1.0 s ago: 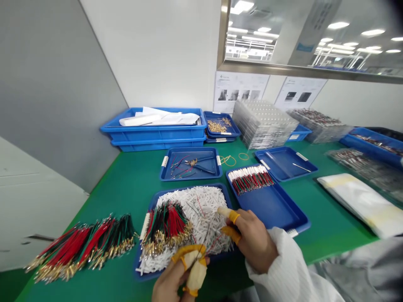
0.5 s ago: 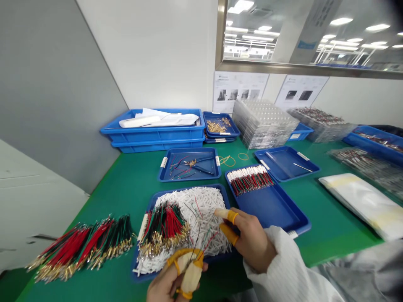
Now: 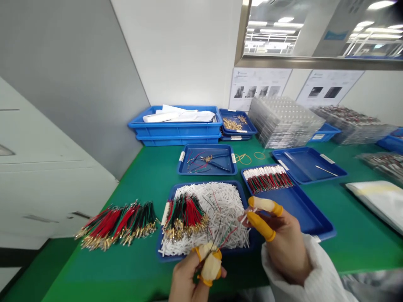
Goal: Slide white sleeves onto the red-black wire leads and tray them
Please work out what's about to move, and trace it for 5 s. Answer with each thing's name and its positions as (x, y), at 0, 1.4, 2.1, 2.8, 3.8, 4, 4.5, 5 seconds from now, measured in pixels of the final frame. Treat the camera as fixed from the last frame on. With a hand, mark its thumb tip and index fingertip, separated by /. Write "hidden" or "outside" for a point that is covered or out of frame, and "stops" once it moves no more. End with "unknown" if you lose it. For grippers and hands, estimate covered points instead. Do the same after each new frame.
red, black and green wire lead: (220, 237) (223, 241) (227, 246) (230, 248) (240, 254) (243, 253) (259, 253) (257, 253)
small bunch of white sleeves: (249, 211) (253, 223) (250, 220) (235, 251) (242, 255) (241, 257) (250, 260) (250, 264)
left hand: (216, 265)/(221, 267) (213, 274)/(224, 278) (222, 271)/(228, 283) (222, 272)/(231, 287) (233, 271)/(239, 277) (241, 273)/(236, 237) (232, 264)/(243, 249) (230, 281)/(248, 286)
right hand: (250, 218)/(253, 204) (253, 231)/(260, 215) (252, 226)/(255, 216) (252, 226)/(247, 216) (244, 248)/(242, 248) (250, 249)/(243, 252) (266, 236)/(262, 233) (261, 255)/(257, 256)

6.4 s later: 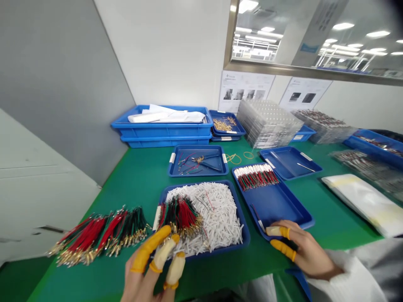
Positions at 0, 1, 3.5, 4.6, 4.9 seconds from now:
red, black and green wire lead: hidden (214, 238) (199, 248) (219, 242) (221, 241)
small bunch of white sleeves: hidden hidden (215, 203) (241, 209) (243, 210)
right hand: (275, 242)/(267, 234) (224, 239)/(229, 227) (221, 209)/(217, 207) (237, 221)/(240, 205) (237, 222)/(241, 208)

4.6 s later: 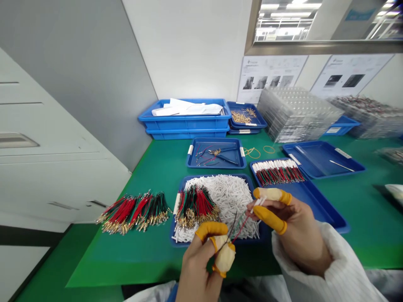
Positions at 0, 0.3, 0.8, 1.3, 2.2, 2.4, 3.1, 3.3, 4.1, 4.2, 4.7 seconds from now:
red, black and green wire lead: (234, 232) (237, 231) (237, 232) (239, 232) (243, 237) (247, 245) (248, 248) (252, 236) (257, 243) (261, 241) (270, 238)
small bunch of white sleeves: (259, 202) (261, 204) (261, 207) (263, 208) (249, 233) (250, 245) (249, 249) (254, 234) (252, 247) (257, 245) (262, 248)
left hand: (222, 252)/(232, 244) (217, 257)/(233, 245) (218, 258)/(233, 247) (224, 256)/(236, 247) (228, 258)/(240, 253) (230, 268)/(243, 256) (233, 267)/(248, 258) (229, 261)/(244, 249) (240, 254)/(253, 246) (242, 256)/(252, 242) (245, 263)/(259, 258)
right hand: (254, 214)/(258, 198) (254, 215)/(259, 202) (256, 215)/(261, 205) (259, 224)/(262, 216) (281, 223)/(266, 216) (264, 232)/(247, 225) (255, 257)/(236, 235) (258, 242)/(250, 211) (260, 234)/(257, 236) (267, 228)/(265, 228) (272, 232)/(267, 221)

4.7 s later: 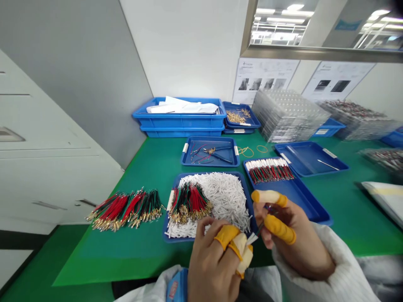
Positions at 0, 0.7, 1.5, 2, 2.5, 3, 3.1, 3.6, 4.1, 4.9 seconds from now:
red, black and green wire lead: (259, 230) (280, 203) hidden hidden hidden hidden hidden hidden hidden hidden
red, black and green wire lead: hidden hidden hidden hidden (226, 208) (235, 224) (237, 224) (241, 228) (237, 226) (238, 249)
small bunch of white sleeves: (251, 239) (279, 212) hidden hidden hidden hidden hidden hidden hidden hidden
left hand: (235, 253)/(249, 249) (228, 249)/(222, 227) unknown
right hand: (261, 223)/(257, 214) (275, 196)/(272, 184) (271, 198)/(261, 190) (214, 219)/(213, 215) (235, 209)/(231, 198) (241, 230)/(241, 220) (240, 231)/(239, 218) (235, 241)/(238, 239) (248, 232)/(245, 238) (249, 249)/(242, 241)

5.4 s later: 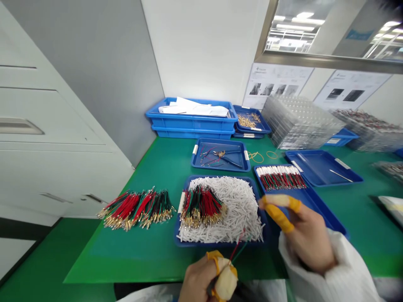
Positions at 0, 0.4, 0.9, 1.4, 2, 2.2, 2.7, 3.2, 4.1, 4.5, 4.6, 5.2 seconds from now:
red, black and green wire lead: (236, 253) (226, 242) (225, 234) (220, 232) (228, 232) (232, 233) (234, 233) (236, 234) (242, 236) (247, 240) (247, 240) (260, 240)
small bunch of white sleeves: hidden hidden hidden hidden (250, 203) (256, 210) (259, 210) (261, 209) (250, 233) (250, 246) (250, 246) (260, 247)
left hand: (229, 275)/(226, 290) (217, 269)/(222, 280) (218, 264)/(222, 276) (211, 265)/(216, 278) (218, 263)/(224, 276) (222, 263)/(226, 277) (225, 262)/(231, 275) (229, 258)/(234, 277) (233, 265)/(238, 281) (233, 272)/(245, 271) (233, 273)/(245, 266) (253, 269)/(248, 246)
right hand: (262, 212)/(257, 206) (244, 197)/(242, 204) (249, 200)/(244, 196) (242, 197)/(243, 205) (252, 210)/(249, 200) (258, 218)/(259, 206) (263, 218)/(264, 206) (262, 225)/(263, 208) (266, 221)/(261, 209) (268, 223)/(264, 212) (267, 225)/(263, 215) (271, 231)/(271, 238)

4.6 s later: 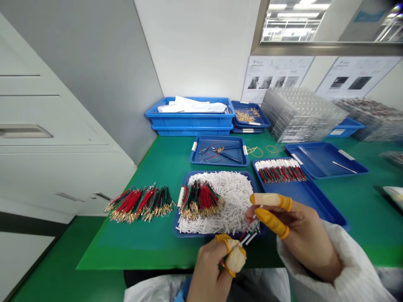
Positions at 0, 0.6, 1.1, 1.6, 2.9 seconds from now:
red, black and green wire lead: (245, 232) (255, 230) (262, 228) (264, 232) (288, 210)
small bunch of white sleeves: (248, 238) (255, 237) (257, 239) (254, 243) (290, 220)
left hand: (229, 262)/(241, 255) (247, 258)/(243, 236) (250, 250)/(256, 231) (240, 256)/(255, 261) (211, 241)/(218, 226)
right hand: (258, 215)/(254, 206) (262, 221)/(260, 227) (278, 220)/(273, 214) (278, 223)/(270, 209) (289, 201)/(280, 185)

